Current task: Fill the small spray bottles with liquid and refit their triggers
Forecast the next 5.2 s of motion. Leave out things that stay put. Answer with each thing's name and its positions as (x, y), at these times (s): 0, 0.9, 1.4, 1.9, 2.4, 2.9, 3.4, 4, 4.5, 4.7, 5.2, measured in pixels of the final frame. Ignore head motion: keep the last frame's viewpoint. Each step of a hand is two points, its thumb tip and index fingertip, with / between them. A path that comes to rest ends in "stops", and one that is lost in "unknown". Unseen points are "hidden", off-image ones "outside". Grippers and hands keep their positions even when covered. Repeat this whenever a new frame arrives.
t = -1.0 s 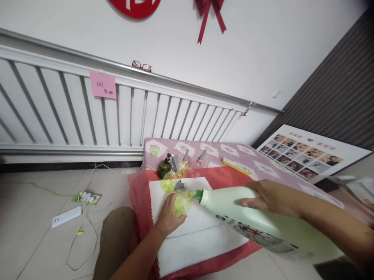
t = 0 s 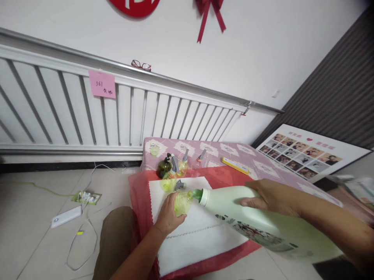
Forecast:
pale green detergent jug: (266, 221) (266, 221) (264, 218) (247, 193) (238, 181) (237, 185) stops
grey spray trigger: (179, 185) (179, 185) (179, 185) (179, 185) (179, 185) (179, 185) (179, 185) (192, 179) (233, 176) (213, 178) (198, 193)

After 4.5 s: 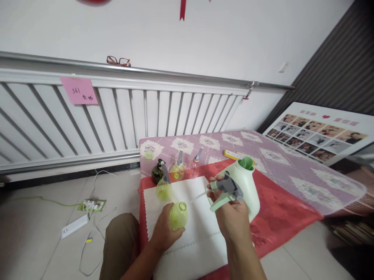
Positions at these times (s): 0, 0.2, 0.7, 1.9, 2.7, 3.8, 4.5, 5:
grey spray trigger: (227, 188) (205, 189) (191, 205) (196, 211) (191, 208) (190, 204) (187, 205) (187, 205)
right hand: (212, 187)/(215, 178) (196, 193)/(198, 183) (185, 210)/(184, 199) (186, 216)/(188, 205) (185, 212)/(184, 205) (177, 213)/(183, 202) (179, 214)/(181, 205) (179, 213)/(181, 207)

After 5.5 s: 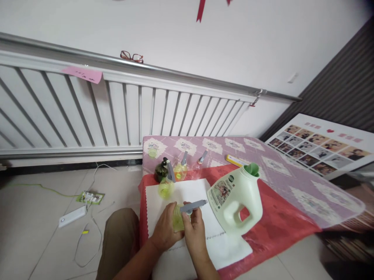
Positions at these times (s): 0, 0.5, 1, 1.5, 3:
yellow-green ribbed spray bottle: (178, 219) (179, 219) (181, 221) (182, 222) outside
grey spray trigger: (192, 207) (192, 204) (196, 206) (200, 210) (348, 272)
left hand: (182, 226)/(175, 204) (181, 228)/(176, 204) (182, 234)/(179, 206) (183, 238)/(179, 209) (176, 221)/(173, 211)
right hand: (184, 211)/(186, 204) (186, 211)/(187, 204) (187, 211)/(189, 206) (188, 215)/(191, 208) (307, 268)/(302, 256)

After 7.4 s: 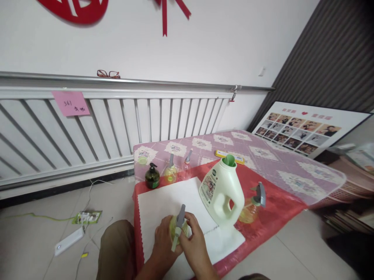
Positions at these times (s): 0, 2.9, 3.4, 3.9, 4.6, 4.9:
grey spray trigger: (180, 219) (180, 216) (181, 216) (193, 209) (194, 211) (197, 213)
right hand: (180, 228)/(179, 214) (177, 226)/(179, 213) (176, 225)/(180, 214) (186, 216)/(187, 210) stops

